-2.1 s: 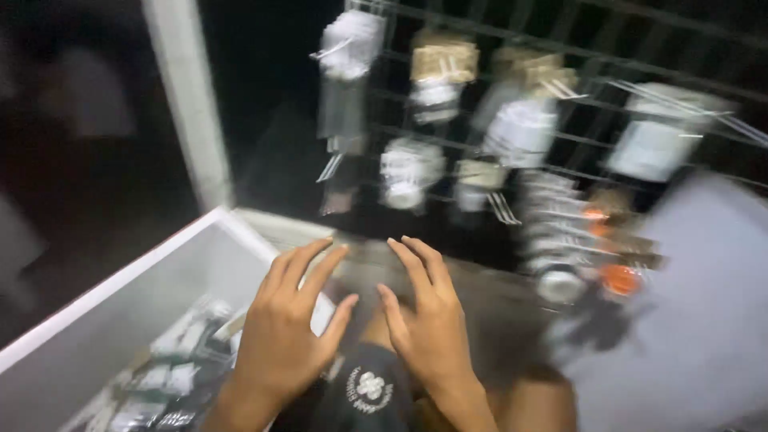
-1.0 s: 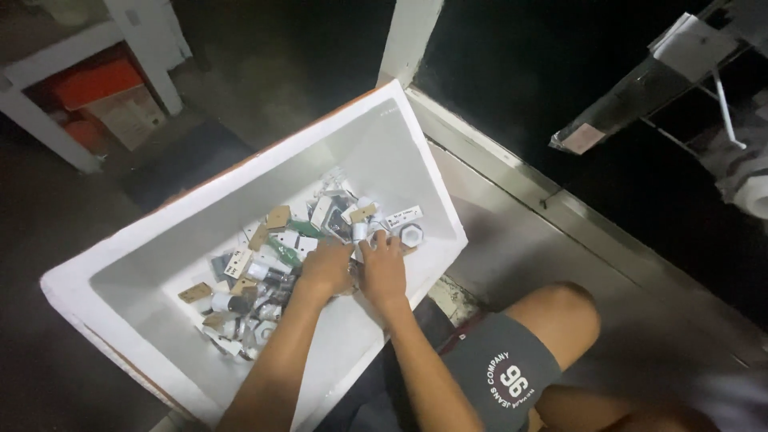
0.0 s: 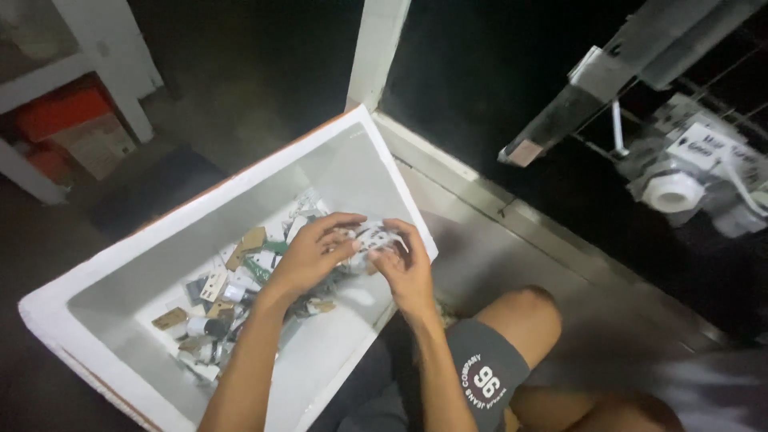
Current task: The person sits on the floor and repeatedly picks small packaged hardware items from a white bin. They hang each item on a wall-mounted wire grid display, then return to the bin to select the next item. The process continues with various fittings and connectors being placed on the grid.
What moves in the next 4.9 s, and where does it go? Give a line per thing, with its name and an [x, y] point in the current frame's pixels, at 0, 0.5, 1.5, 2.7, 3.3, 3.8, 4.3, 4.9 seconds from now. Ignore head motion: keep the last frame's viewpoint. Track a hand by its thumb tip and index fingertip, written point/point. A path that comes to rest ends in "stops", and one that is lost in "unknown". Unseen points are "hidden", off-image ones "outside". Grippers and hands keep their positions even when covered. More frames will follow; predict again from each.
bagged white plastic nut with white label: [371, 240] [361, 243] [349, 258] [372, 246] stops
bagged white valve with brown label: hidden hidden hidden [332, 250] [342, 224] [337, 215] [339, 253] [458, 305]
left hand: [359, 245]/[364, 217] [360, 255]/[358, 222] [356, 239]/[350, 237] [309, 218]/[312, 209] [320, 224]/[310, 205] [328, 237]/[322, 215] [334, 235]/[328, 237] [452, 291]/[450, 289]
right hand: [366, 257]/[383, 225] [372, 255]/[391, 221] [382, 254]/[385, 241] [355, 261]/[344, 247] [327, 233]/[341, 217] [346, 218]/[350, 203] [350, 249]/[352, 243] [485, 306]/[483, 300]

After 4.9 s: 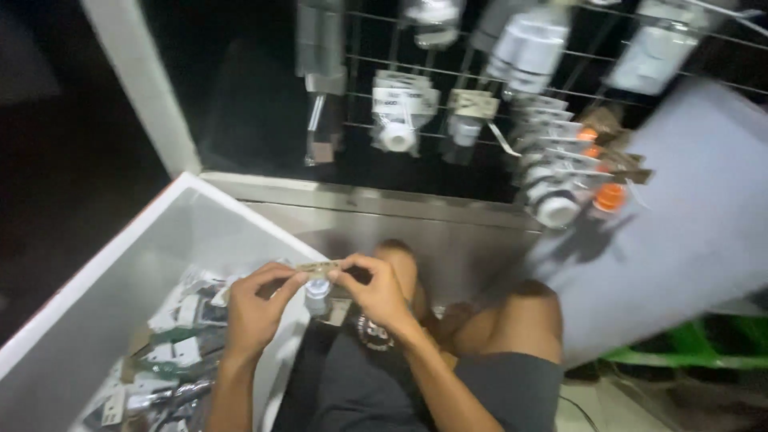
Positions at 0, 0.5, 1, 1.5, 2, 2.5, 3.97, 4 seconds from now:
bagged white valve with brown label: [318, 289] [457, 259] [471, 252] [469, 246] [475, 234] [567, 132] [557, 78] [553, 75]
left hand: [302, 281]/[302, 280] [450, 244]/[452, 242] [464, 235]/[468, 233] [469, 231]/[465, 228] [474, 213]/[472, 215] [568, 112]/[575, 89] [541, 65]/[536, 45] [532, 70]/[527, 52]
right hand: [335, 278]/[335, 274] [472, 249]/[477, 256] [494, 240]/[497, 250] [490, 230]/[489, 233] [493, 215]/[500, 208] [595, 110]/[611, 95] [585, 66]/[617, 36] [582, 71]/[620, 40]

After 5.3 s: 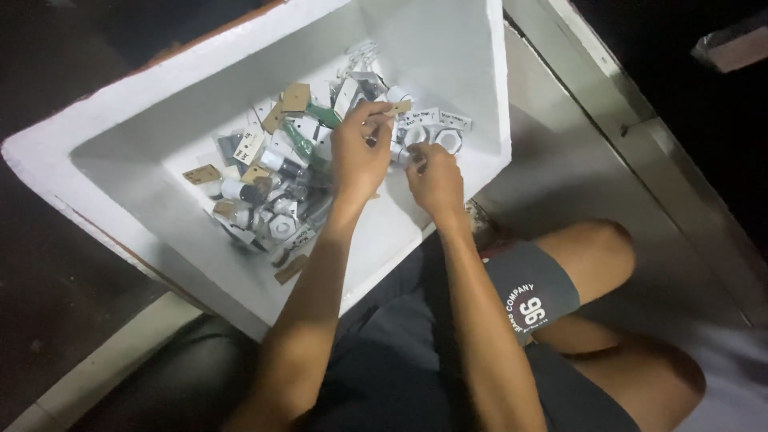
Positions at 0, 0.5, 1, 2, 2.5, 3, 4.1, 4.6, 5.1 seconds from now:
bagged white and dark gray fitting with cream label: hidden hidden hidden [435, 137] [679, 283] outside outside outside outside
left hand: [387, 122]/[390, 106] [405, 126]/[410, 109] [347, 106]/[348, 90] [419, 114]/[414, 118] [699, 256]/[673, 264] outside outside outside outside
right hand: [414, 170]/[411, 151] [336, 173]/[340, 157] [259, 182]/[268, 149] [430, 179]/[458, 166] [740, 281]/[705, 263] outside outside outside outside

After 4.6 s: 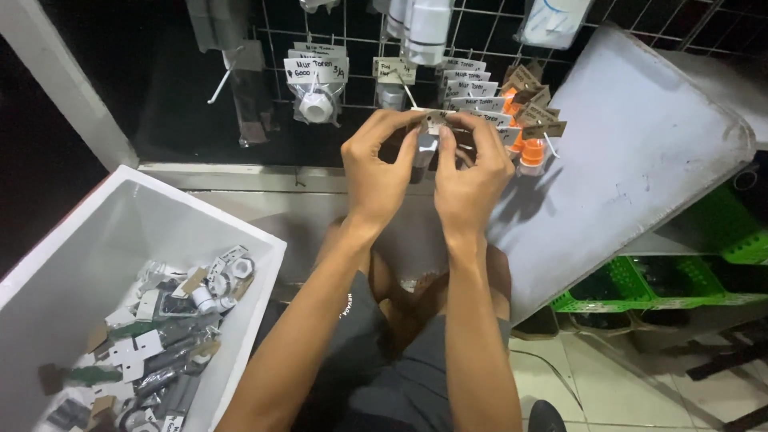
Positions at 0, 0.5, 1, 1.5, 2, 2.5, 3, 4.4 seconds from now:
left hand: [418, 128]/[427, 113] [417, 127]/[426, 111] [412, 128]/[419, 111] [418, 136]/[426, 117] [416, 150]/[426, 133] [417, 137]/[428, 119] [414, 135]/[422, 116] [413, 124]/[413, 118]
right hand: [446, 123]/[448, 117] [444, 123]/[446, 114] [437, 128]/[442, 115] [442, 132]/[445, 122] [438, 139]/[441, 130] [440, 128]/[444, 115] [439, 119]/[444, 111] [444, 123]/[450, 114]

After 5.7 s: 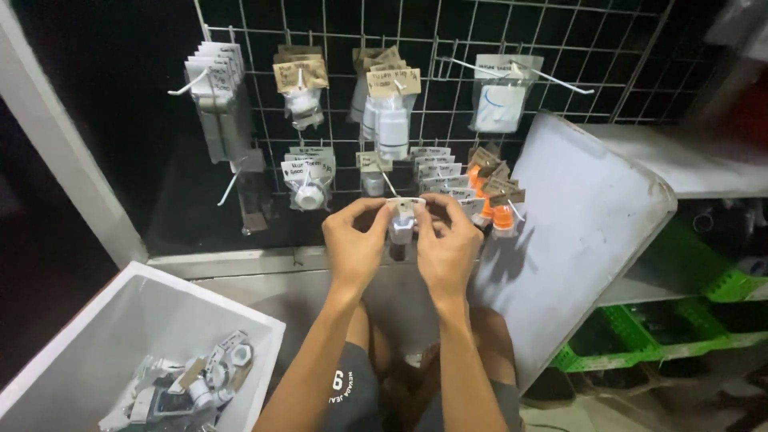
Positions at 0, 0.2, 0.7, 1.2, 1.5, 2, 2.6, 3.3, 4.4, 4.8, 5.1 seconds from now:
bagged white and dark gray fitting with cream label: [402, 224] [406, 221] [403, 220] [402, 217] [398, 217] [400, 221] [399, 225] [394, 223] [389, 224] [398, 222] [383, 223]
left hand: [389, 209]/[388, 201] [393, 206]/[394, 199] [388, 203]/[391, 197] [389, 202]/[392, 195] [386, 203]/[385, 196] [385, 207]/[387, 200] [386, 209]/[387, 202] [383, 207]/[383, 201] [375, 209]/[376, 204] [387, 207]/[389, 202] [369, 206]/[371, 201]
right hand: [418, 204]/[422, 199] [421, 203]/[424, 196] [419, 201]/[422, 196] [417, 198]/[421, 190] [413, 201]/[417, 195] [414, 202]/[418, 197] [414, 206]/[418, 200] [409, 201]/[413, 198] [404, 206]/[406, 201] [414, 203]/[416, 197] [396, 205]/[400, 200]

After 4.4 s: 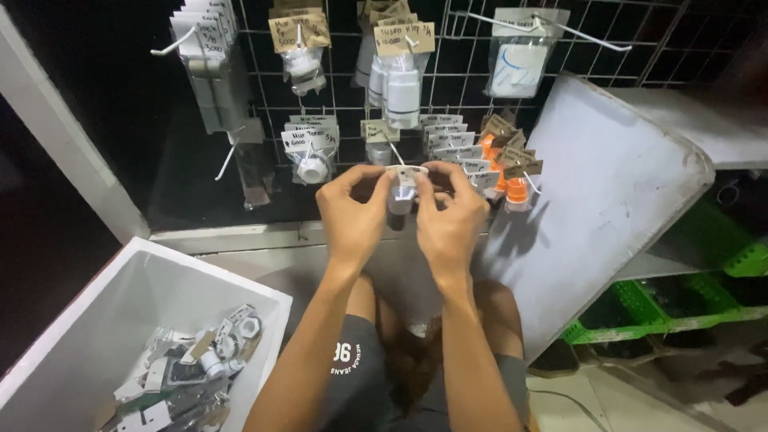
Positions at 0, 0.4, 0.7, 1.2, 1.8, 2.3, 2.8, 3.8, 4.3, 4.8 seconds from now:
bagged white and dark gray fitting with cream label: [403, 193] [413, 192] [396, 191] [415, 192] [413, 193] [415, 188] [411, 190] [406, 185] [401, 181] [394, 158]
left hand: [388, 177]/[389, 171] [401, 175]/[404, 169] [382, 173]/[385, 168] [403, 176]/[406, 168] [401, 175]/[403, 169] [404, 168]/[405, 164] [398, 172]/[401, 167] [396, 169]/[396, 165] [402, 194]/[393, 172] [396, 191]/[394, 150]
right hand: [420, 174]/[422, 169] [431, 171]/[433, 165] [411, 173]/[416, 167] [432, 169]/[436, 164] [431, 170]/[435, 166] [434, 166]/[436, 161] [429, 168]/[432, 162] [429, 173]/[432, 160] [419, 190]/[426, 172] [398, 171]/[405, 152]

